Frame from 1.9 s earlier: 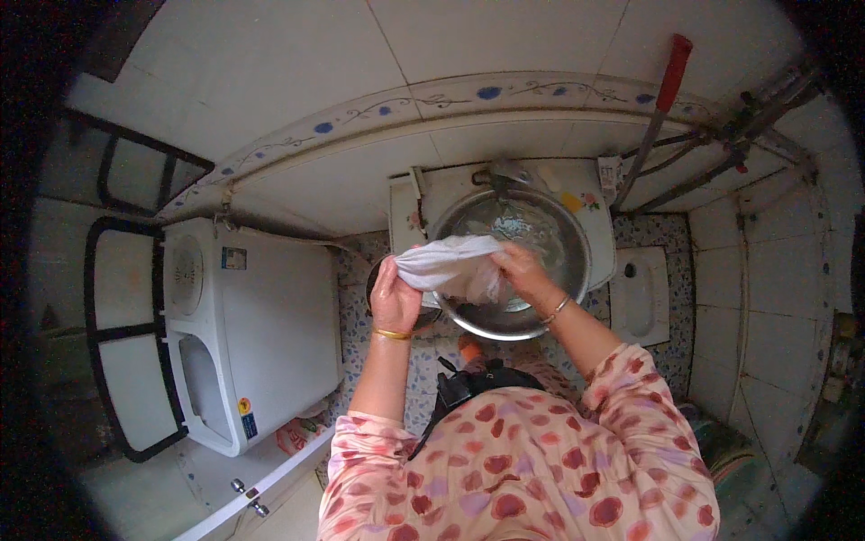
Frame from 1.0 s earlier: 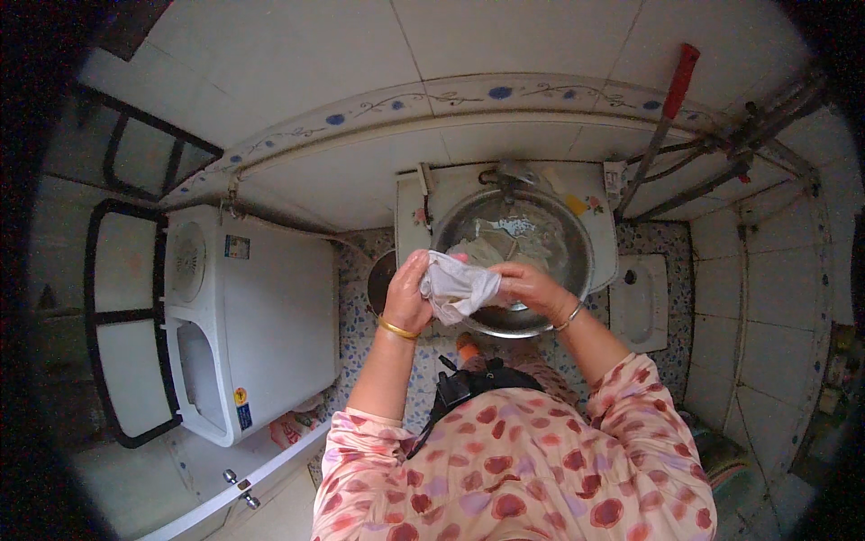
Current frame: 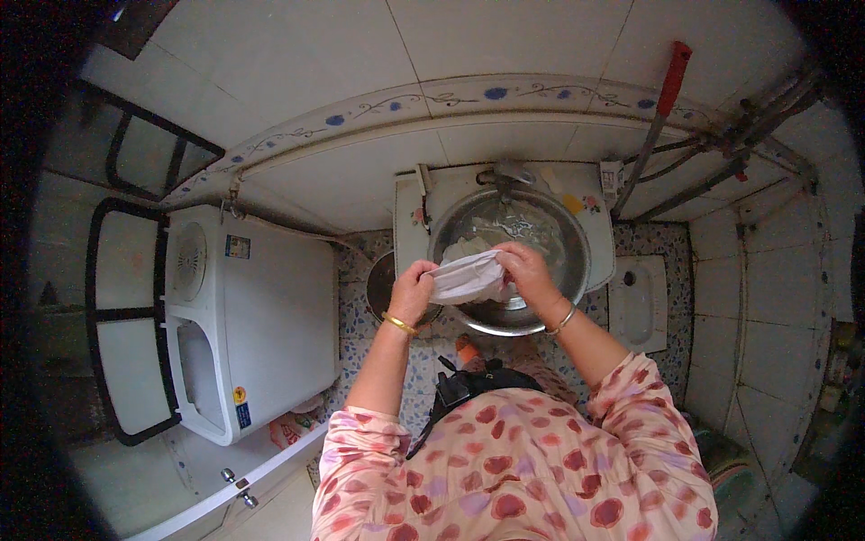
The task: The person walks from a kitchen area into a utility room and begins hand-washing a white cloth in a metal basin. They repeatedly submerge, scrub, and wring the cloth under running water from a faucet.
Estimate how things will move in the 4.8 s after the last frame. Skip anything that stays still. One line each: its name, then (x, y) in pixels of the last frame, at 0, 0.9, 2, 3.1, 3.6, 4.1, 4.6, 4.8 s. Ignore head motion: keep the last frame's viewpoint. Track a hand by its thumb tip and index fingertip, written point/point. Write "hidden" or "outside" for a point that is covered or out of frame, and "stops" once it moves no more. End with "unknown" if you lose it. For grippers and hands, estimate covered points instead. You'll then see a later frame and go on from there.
white cloth: (468, 277) (477, 271) (464, 281) (422, 267) (480, 259) (446, 261) (471, 272) (487, 266)
left hand: (429, 277)/(434, 269) (435, 269)/(438, 265) (432, 242)/(458, 242) (360, 237)/(375, 230) (375, 244)/(374, 237) (409, 235)/(424, 230) (448, 231)/(454, 241) (434, 228)/(444, 231)
right hand: (499, 257)/(490, 256) (518, 243)/(509, 246) (446, 250)/(454, 245) (506, 271)/(502, 262) (520, 211)/(500, 217) (451, 288)/(449, 276) (472, 250)/(480, 247) (512, 232)/(510, 236)

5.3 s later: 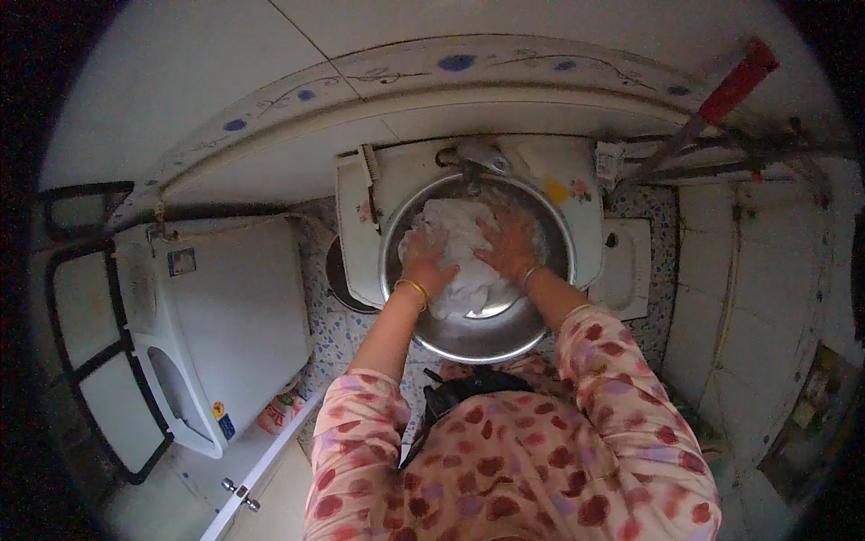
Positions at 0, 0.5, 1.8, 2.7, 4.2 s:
left hand: (452, 268)/(444, 232) (467, 266)/(456, 240) (402, 240)/(422, 228) (452, 272)/(442, 250) (414, 258)/(447, 239)
right hand: (481, 251)/(482, 220) (479, 247)/(481, 221) (570, 193)/(546, 190) (495, 249)/(496, 226) (493, 219)/(473, 219)

